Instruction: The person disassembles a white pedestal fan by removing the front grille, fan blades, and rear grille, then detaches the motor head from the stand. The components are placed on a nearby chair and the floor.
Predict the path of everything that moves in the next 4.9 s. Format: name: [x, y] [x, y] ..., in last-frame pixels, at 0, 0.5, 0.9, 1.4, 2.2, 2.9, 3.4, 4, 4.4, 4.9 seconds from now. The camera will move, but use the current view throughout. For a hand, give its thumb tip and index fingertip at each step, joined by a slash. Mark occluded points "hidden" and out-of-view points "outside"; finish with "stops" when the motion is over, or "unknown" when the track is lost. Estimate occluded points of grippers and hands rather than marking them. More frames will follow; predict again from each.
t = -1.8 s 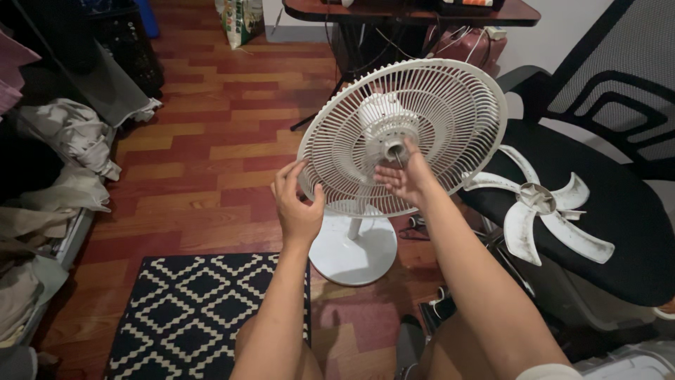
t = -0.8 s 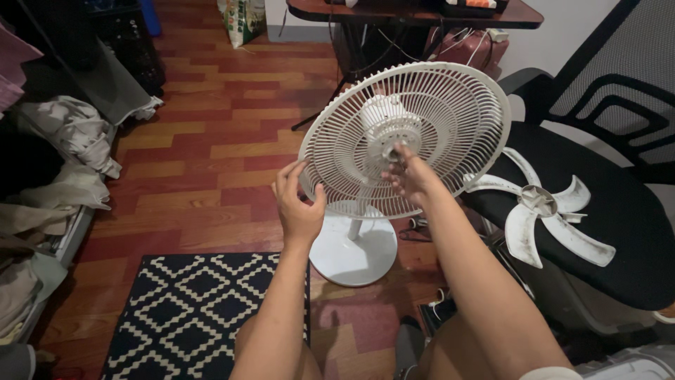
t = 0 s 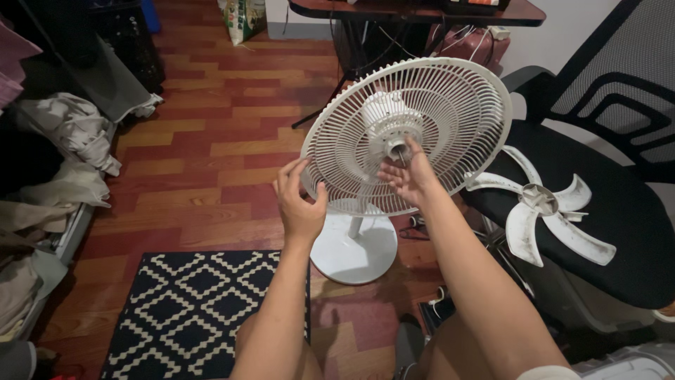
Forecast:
small white plastic lock nut: [399, 149] [398, 150] [398, 152] [397, 152] [397, 151] [395, 151] [395, 150] [404, 158] [430, 185] [550, 238]
left hand: [322, 185]/[310, 159] [323, 185]/[311, 160] [322, 185]/[310, 160] [322, 186]/[310, 160] [322, 186]/[310, 160] [322, 186]/[309, 160] [322, 185]/[310, 159] [321, 187]/[310, 163] [328, 187]/[321, 170] [484, 248]/[495, 231]
right hand: [407, 139]/[389, 158] [408, 138]/[391, 155] [404, 140]/[389, 158] [408, 141]/[393, 157] [393, 147]/[394, 158] [400, 140]/[387, 155] [404, 140]/[394, 151] [396, 155]/[408, 162] [425, 187]/[432, 185] [536, 241]/[550, 231]

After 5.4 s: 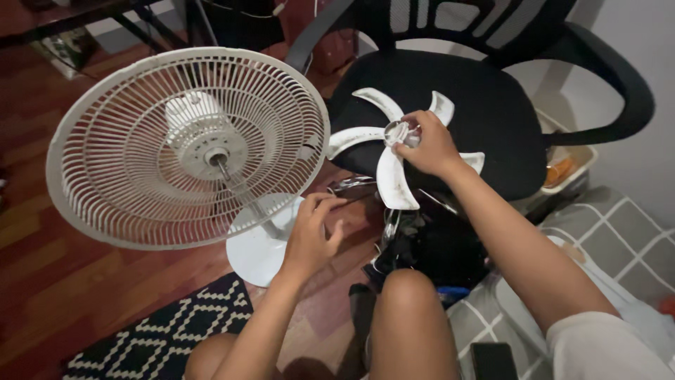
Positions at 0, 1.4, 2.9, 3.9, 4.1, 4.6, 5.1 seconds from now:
white round rear fan grille: [190, 148] [190, 148] [226, 196] [436, 105] [428, 109] [427, 115] [429, 105]
small white plastic lock nut: [401, 133] [372, 138] hidden hidden hidden hidden hidden
left hand: [341, 225]/[341, 201] [232, 224]/[222, 201] [71, 256]/[67, 250] [327, 176]/[317, 149] [341, 183]/[333, 155] [359, 183]/[352, 154] [371, 186]/[365, 148]
right hand: [396, 148]/[404, 122] [279, 180]/[282, 174] [352, 135]/[359, 132] [533, 138]/[533, 141] [522, 138]/[525, 142] stops

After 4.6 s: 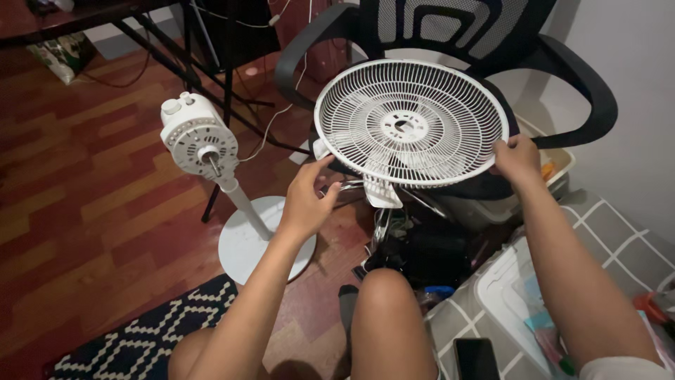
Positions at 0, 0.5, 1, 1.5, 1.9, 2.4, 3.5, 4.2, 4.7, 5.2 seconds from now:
left hand: [338, 185]/[331, 157] [349, 188]/[343, 151] [355, 192]/[344, 153] [352, 193]/[342, 155] [352, 186]/[342, 151] [360, 185]/[355, 147] [202, 231]/[183, 211] [197, 227]/[177, 207] [221, 196]/[198, 185] [220, 186]/[207, 178]
right hand: [498, 143]/[500, 150] [501, 142]/[503, 146] [498, 148]/[501, 154] [492, 145]/[497, 154] [490, 145]/[493, 158] [493, 141]/[507, 150] [262, 197]/[265, 191] [241, 200]/[242, 192] [252, 190]/[255, 183] [242, 196]/[244, 188]

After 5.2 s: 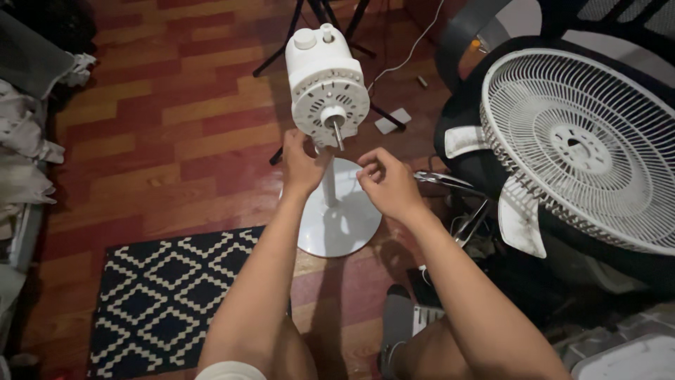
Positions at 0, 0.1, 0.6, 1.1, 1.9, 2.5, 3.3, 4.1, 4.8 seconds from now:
white pedestal fan stand with motor head: [326, 142] [326, 142] [327, 143] [332, 139] [320, 136] [334, 154] [324, 149] [327, 143] [329, 139]
left hand: [331, 149]/[318, 135] [331, 147]/[316, 132] [329, 145]/[314, 130] [335, 141]/[317, 134] [333, 141]/[330, 127] [349, 171]/[321, 159] [339, 160]/[321, 152] [327, 193]/[315, 158] [309, 120]/[298, 64]
right hand: [359, 173]/[363, 163] [360, 172]/[364, 162] [361, 171]/[364, 158] [362, 168]/[366, 154] [379, 165]/[383, 152] [368, 162]/[377, 146] [377, 171]/[380, 157] [346, 146]/[341, 138] [337, 140]/[333, 144]

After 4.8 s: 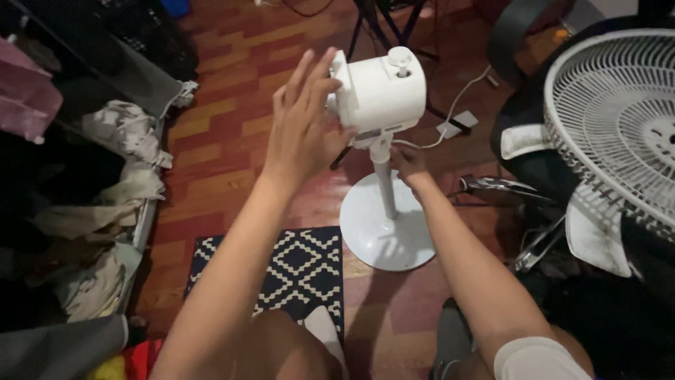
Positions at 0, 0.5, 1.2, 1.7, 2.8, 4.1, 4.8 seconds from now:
white pedestal fan stand with motor head: [380, 148] [378, 148] [378, 134] stops
left hand: [353, 130]/[340, 80] [359, 139]/[344, 60] [356, 107]/[339, 32] stops
right hand: [392, 150]/[389, 153] [392, 149]/[386, 154] [391, 138]/[387, 146] [392, 135]/[390, 138] stops

